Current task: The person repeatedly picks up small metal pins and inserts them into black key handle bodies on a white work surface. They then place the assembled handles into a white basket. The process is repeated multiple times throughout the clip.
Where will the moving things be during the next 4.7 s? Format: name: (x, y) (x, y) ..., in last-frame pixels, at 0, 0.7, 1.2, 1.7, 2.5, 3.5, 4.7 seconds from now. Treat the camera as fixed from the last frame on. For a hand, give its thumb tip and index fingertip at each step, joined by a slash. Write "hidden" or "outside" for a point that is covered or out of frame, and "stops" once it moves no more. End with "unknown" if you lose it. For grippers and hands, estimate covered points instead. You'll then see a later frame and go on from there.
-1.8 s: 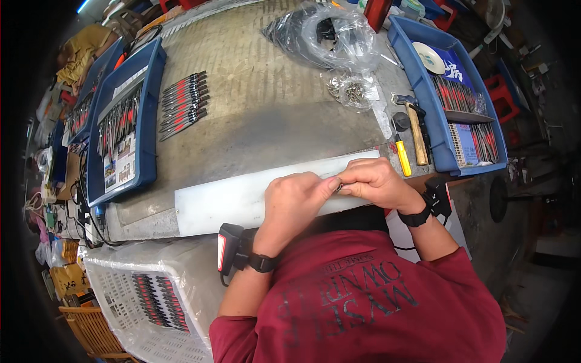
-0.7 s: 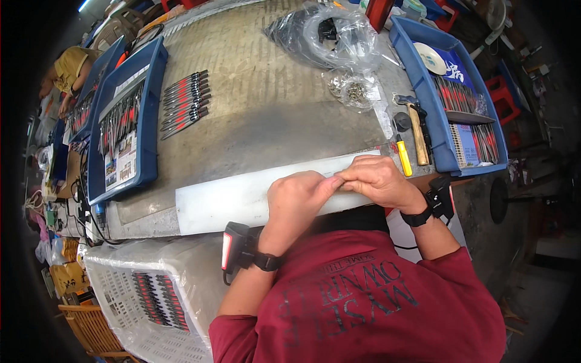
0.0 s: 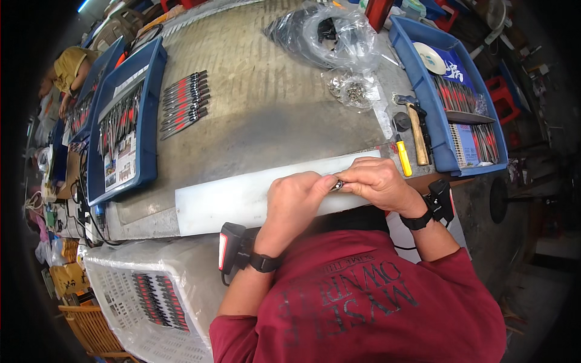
left hand: (332, 177)/(320, 186) (335, 182)/(318, 190) (330, 174)/(315, 190) (334, 181)/(315, 191) (334, 188)/(329, 174) stops
right hand: (341, 189)/(338, 177) (343, 192)/(339, 182) (341, 189)/(338, 178) (343, 192)/(339, 183) (346, 183)/(340, 172) (340, 174)/(335, 170) (341, 173)/(336, 168)

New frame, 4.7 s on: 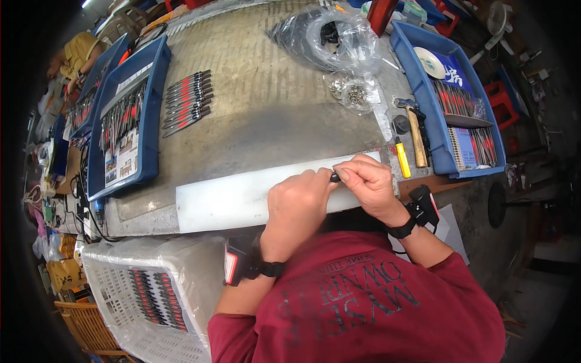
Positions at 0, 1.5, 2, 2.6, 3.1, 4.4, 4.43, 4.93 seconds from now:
assembled red and metal handle with black cap: (333, 178) (332, 180) (333, 181) (329, 180) (329, 179) (290, 147) (278, 142) (203, 126)
left hand: (329, 187)/(325, 175) (328, 189)/(324, 178) (330, 189)/(326, 179) (328, 186)/(323, 176) (328, 186)/(321, 178) (283, 157)/(275, 154) (271, 150)/(262, 148) (201, 133)/(197, 125)
right hand: (341, 173)/(336, 168) (338, 175)/(336, 173) (338, 175)/(338, 174) (341, 167)/(332, 176) (339, 168)/(333, 177) (338, 171)/(335, 155) (338, 171)/(335, 155) (334, 177)/(333, 162)

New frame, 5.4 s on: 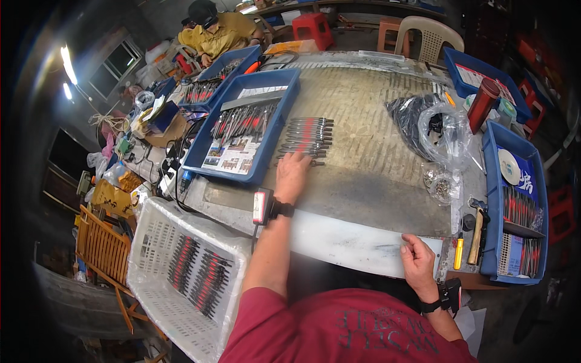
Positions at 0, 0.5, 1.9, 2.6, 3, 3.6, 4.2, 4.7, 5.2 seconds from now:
metal handle half with red inlay: hidden hidden hidden (238, 125) (338, 134) (408, 220) (411, 246) (397, 228) (398, 234)
left hand: (308, 167)/(308, 160) (300, 165)/(301, 159) (261, 157)/(252, 156) (244, 124)/(241, 127) (335, 115)/(336, 121) (398, 196)/(400, 199) (398, 239)/(412, 238) (393, 231)/(400, 225) (393, 237)/(398, 231)
right hand: (402, 249)/(405, 239) (403, 247)/(405, 237) (408, 247)/(408, 240) (408, 248)/(408, 241) (404, 245)/(404, 239) (407, 241)/(404, 245) (423, 250)/(417, 260) (529, 249)/(528, 247) (519, 258)/(519, 257)

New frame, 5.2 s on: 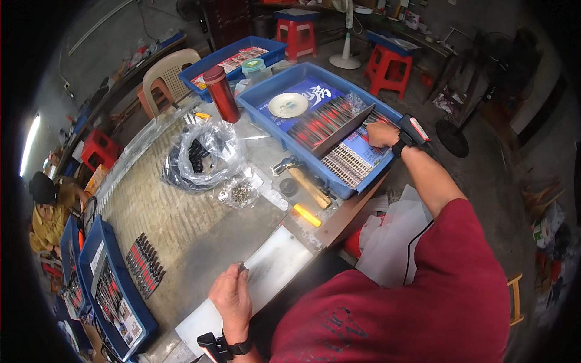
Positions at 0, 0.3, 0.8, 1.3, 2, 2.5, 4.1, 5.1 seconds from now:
metal handle half with red inlay: (241, 267) (244, 266) (245, 272) (262, 269) (259, 273) (263, 272) (266, 271) (263, 275)
metal handle half with red inlay: hidden (367, 141) (353, 141) (268, 256) (264, 268) (265, 270) (267, 269) (265, 275)
left hand: (243, 272)/(238, 266) (246, 271)/(242, 266) (246, 272)/(245, 269) (256, 263)/(256, 255) (255, 266)/(258, 264) (258, 267)/(260, 262) (259, 265)/(262, 262) (248, 262)/(252, 258)
right hand: (376, 140)/(375, 138) (374, 143)/(375, 140) (357, 147)/(360, 145) (273, 264)/(269, 255) (266, 270)/(263, 270) (267, 271)/(265, 271) (267, 269)/(267, 270) (256, 270)/(256, 272)

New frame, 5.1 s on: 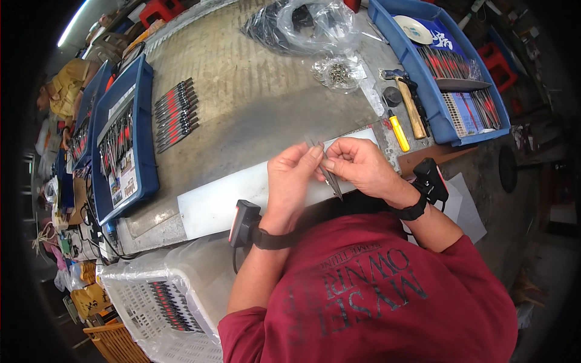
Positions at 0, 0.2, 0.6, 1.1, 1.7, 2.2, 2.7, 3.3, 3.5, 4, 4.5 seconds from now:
metal handle half with red inlay: (326, 172) (324, 170) (323, 169) (328, 168) (328, 150) (319, 143) (321, 153) (321, 153) (321, 152) (315, 146) (320, 154)
metal handle half with red inlay: (329, 172) (328, 171) (326, 170) (330, 167) (331, 150) (323, 141) (323, 154) (323, 155) (323, 154) (317, 148) (322, 156)
small black plastic cap: hidden hidden hidden hidden hidden hidden hidden hidden (313, 21) (329, 86) (342, 136)
left hand: (318, 148)/(323, 146) (317, 147)/(322, 146) (318, 150)/(324, 154) (332, 176)/(325, 185) (330, 157)/(325, 144) (317, 153)/(310, 148) (318, 162)/(311, 160) (316, 163)/(313, 162) (317, 162)/(313, 160) (312, 157)/(307, 148) (318, 166)/(310, 159)
right hand: (323, 161)/(320, 164) (324, 161)/(321, 165) (326, 162)/(324, 165) (331, 163)/(335, 160) (334, 139)/(337, 143) (330, 121)/(339, 127) (317, 27)/(316, 25) (305, 20)/(306, 20) (308, 10)/(306, 12) (335, 69)/(331, 70) (350, 117)/(348, 121)

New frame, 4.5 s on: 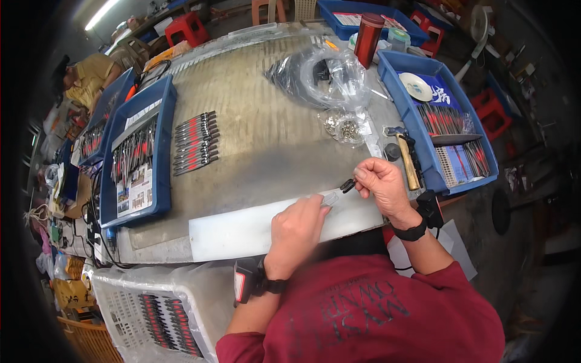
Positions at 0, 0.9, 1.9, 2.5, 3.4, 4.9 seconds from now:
metal handle half with red inlay: (328, 200) (331, 207) (335, 217) (337, 218) (337, 217) (325, 202)
metal handle half with red inlay: (330, 201) (332, 209) (336, 219) (337, 220) (337, 219) (327, 203)
small black plastic cap: (348, 185) (342, 200) (343, 215) (345, 217) (345, 215) (337, 198)
left hand: (325, 210)/(319, 203) (331, 214)/(325, 208) (333, 224)/(329, 214) (335, 225)/(334, 213) (337, 223)/(331, 218) (322, 210)/(316, 206)
right hand: (356, 170)/(354, 173) (347, 185)/(350, 193) (349, 218)/(347, 208) (351, 220)/(350, 210) (352, 219)/(351, 208) (366, 146)/(366, 143)

